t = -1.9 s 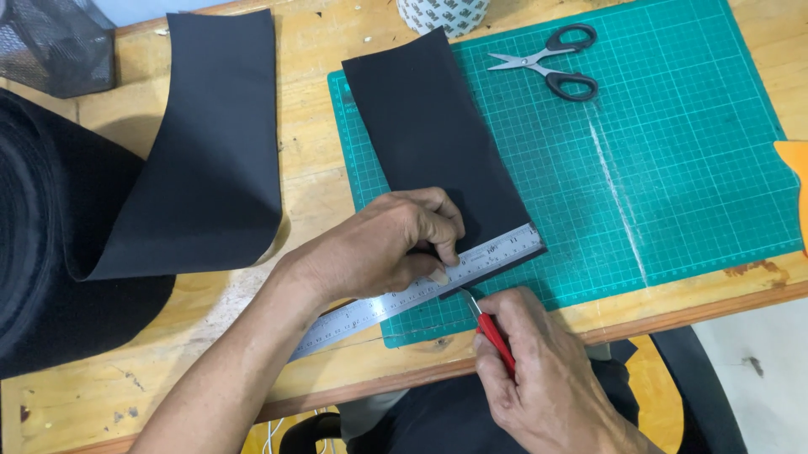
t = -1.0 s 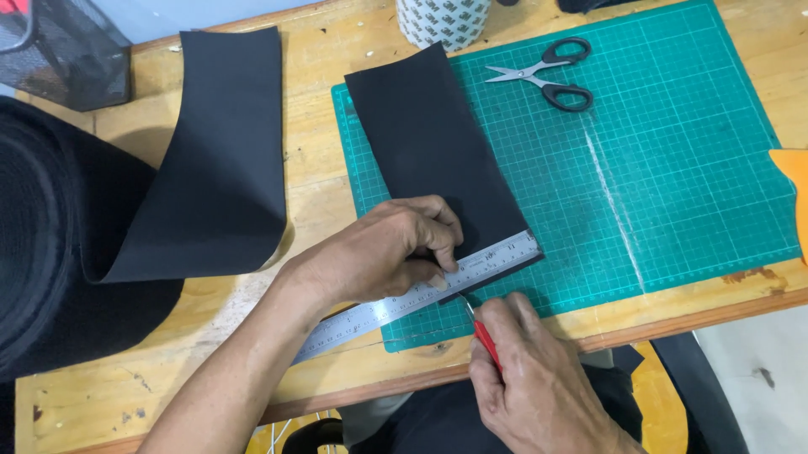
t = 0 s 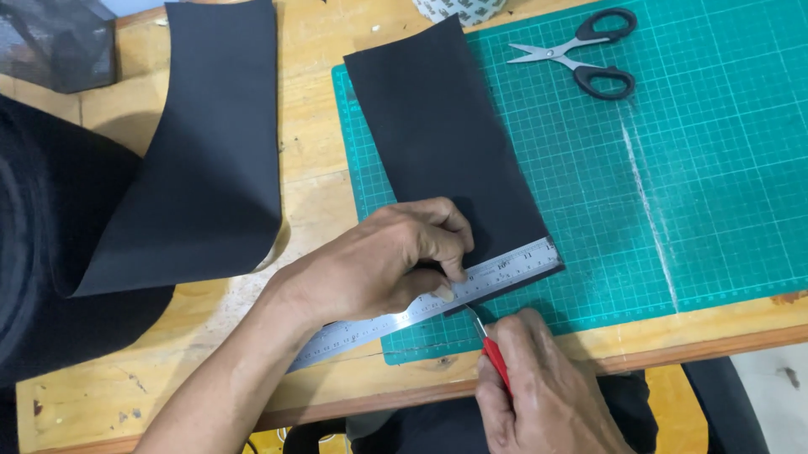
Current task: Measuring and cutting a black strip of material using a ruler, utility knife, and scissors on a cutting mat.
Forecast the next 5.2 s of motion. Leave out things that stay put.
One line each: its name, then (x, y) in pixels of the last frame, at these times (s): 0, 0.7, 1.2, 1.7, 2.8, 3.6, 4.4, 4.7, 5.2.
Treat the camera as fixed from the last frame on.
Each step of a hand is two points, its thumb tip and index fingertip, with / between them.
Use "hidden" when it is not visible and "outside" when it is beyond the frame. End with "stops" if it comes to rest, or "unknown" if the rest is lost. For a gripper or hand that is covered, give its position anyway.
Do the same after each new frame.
steel ruler: (414, 310) (414, 310) (404, 315) stops
red utility knife: (501, 367) (501, 369) (491, 378) (482, 385) (481, 386) (502, 387) (500, 386) (494, 388) (554, 395)
left hand: (449, 287)/(458, 291) (455, 289)/(459, 292) (435, 291)/(452, 294) (435, 294)/(444, 295) (433, 293)/(441, 294) (433, 292)/(450, 295) stops
right hand: (483, 362)/(498, 361) (481, 363)/(495, 359) (481, 361)/(498, 353) (480, 362)/(491, 360) (490, 363)/(493, 365) (492, 361)/(508, 355) (482, 358)/(497, 356) (486, 361)/(509, 370) (527, 369)/(532, 356)

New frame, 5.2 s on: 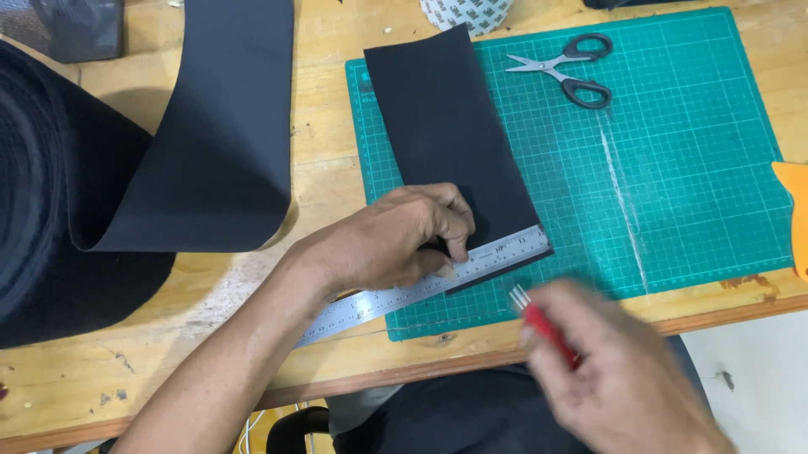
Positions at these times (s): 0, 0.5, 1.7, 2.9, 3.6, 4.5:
steel ruler: (408, 291) (410, 261) (415, 246) (398, 192) (410, 217) (441, 212)
red utility knife: (561, 343) (629, 164) (679, 165) stops
short black strip of material: (453, 155) (453, 149) (449, 142) (528, 170) (481, 228) (481, 228)
left hand: (441, 271)/(459, 271) (443, 271)/(463, 236) (449, 275)/(453, 226) (433, 163)/(413, 169) (438, 176)/(439, 166) (446, 153)/(437, 149)
right hand: (526, 336)/(529, 326) (605, 165)/(599, 128) (477, 274)/(483, 258) (632, 202)/(596, 189) (509, 102)/(493, 54) (486, 170)/(477, 139)

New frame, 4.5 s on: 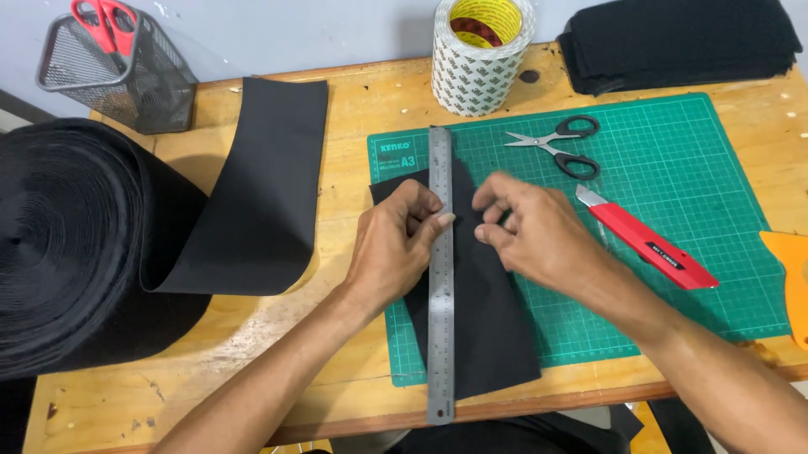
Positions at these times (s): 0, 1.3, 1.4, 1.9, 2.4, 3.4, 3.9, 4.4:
steel ruler: (441, 267) (467, 261) stops
short black strip of material: (465, 280) (443, 255) (444, 254) (448, 249) (448, 248) (454, 248) (459, 251) (461, 249)
left hand: (446, 217)/(438, 213) (445, 185)/(433, 181) (443, 197)/(434, 188) (460, 214)/(440, 177) (464, 216)/(440, 175) (484, 295)/(441, 176) (494, 325)/(443, 172) (494, 320)/(444, 174)
right hand: (481, 232)/(474, 205) (456, 273)/(459, 227) (457, 271)/(462, 227) (456, 276)/(455, 219) (455, 151)/(454, 146) (459, 171)/(456, 134) (531, 350)/(520, 333) (521, 342)/(519, 326)

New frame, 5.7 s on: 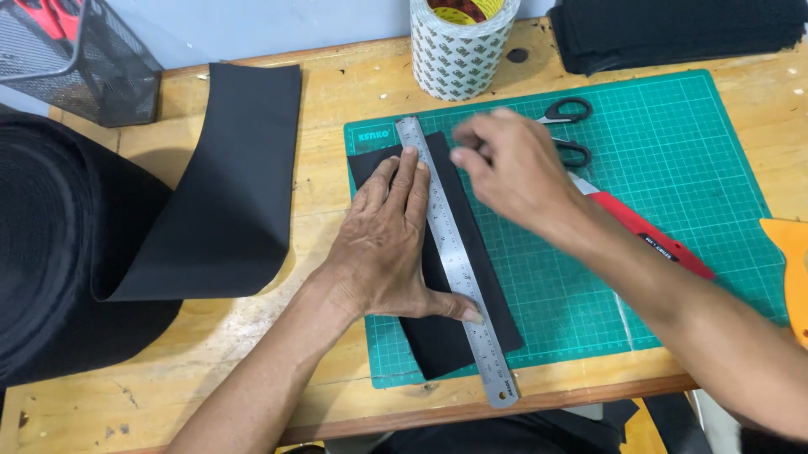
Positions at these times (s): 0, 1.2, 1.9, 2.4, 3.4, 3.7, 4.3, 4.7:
left hand: (480, 320)/(424, 165) (471, 295)/(424, 166) (468, 302)/(423, 201) (462, 313)/(429, 203) (473, 327)/(426, 202) (471, 325)/(426, 200) (471, 327)/(425, 209) (472, 323)/(425, 197)
right hand: (456, 157)/(456, 141) (436, 137)/(432, 142) (436, 137)/(431, 140) (433, 137)/(429, 142) (498, 337)/(502, 336) (480, 231)/(475, 212) (423, 136)/(421, 125) (448, 205)/(444, 183)

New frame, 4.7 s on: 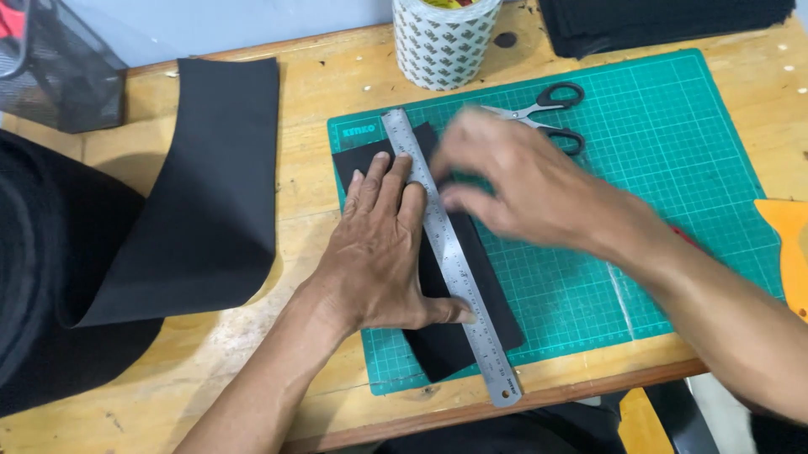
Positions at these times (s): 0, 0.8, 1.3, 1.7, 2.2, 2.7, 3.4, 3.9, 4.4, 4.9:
red utility knife: (679, 233) (679, 233) (643, 219) (535, 213) (463, 185) (459, 186) (448, 187) (433, 193) (430, 199) (434, 211)
left hand: (471, 322)/(418, 192) (474, 326)/(425, 188) (474, 322)/(424, 190) (474, 323)/(422, 195) (472, 324)/(426, 185) (473, 324)/(426, 186) (471, 324)/(424, 203) (471, 320)/(425, 180) (472, 321)/(426, 183) (472, 322)/(431, 174)
right hand: (444, 201)/(439, 177) (504, 334)/(514, 334) (617, 239)/(629, 197) (505, 232)/(503, 156) (455, 191)/(452, 133) (453, 193)/(449, 135) (442, 202)/(443, 134) (433, 204)/(427, 140) (439, 208)/(426, 141) (445, 217)/(432, 147)

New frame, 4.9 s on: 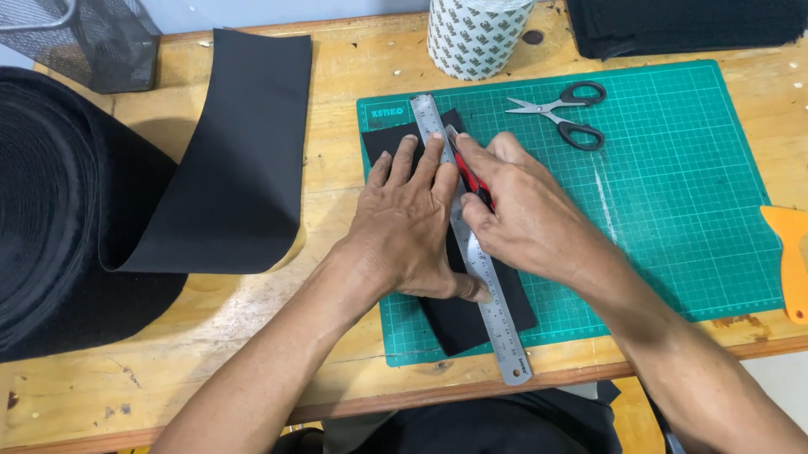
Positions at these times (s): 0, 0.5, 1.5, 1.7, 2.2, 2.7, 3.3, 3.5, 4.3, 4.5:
red utility knife: (475, 182) (485, 200) (502, 244) (508, 256) (524, 302) (540, 340) (558, 386) (565, 399) (623, 379) (542, 226)
left hand: (487, 304)/(455, 159) (486, 305)/(458, 155) (487, 303)/(455, 173) (492, 305)/(458, 171) (489, 304)/(460, 164) (487, 303)/(456, 163) (489, 302)/(454, 174) (489, 302)/(455, 175) (492, 307)/(454, 163) (494, 309)/(452, 158)
right hand: (469, 199)/(459, 131) (475, 213)/(466, 150) (486, 259)/(477, 190) (493, 274)/(478, 206) (506, 322)/(494, 244) (521, 354)/(506, 278) (542, 408)/(525, 321) (545, 415)/(527, 331) (600, 402)/(583, 296) (531, 245)/(526, 174)

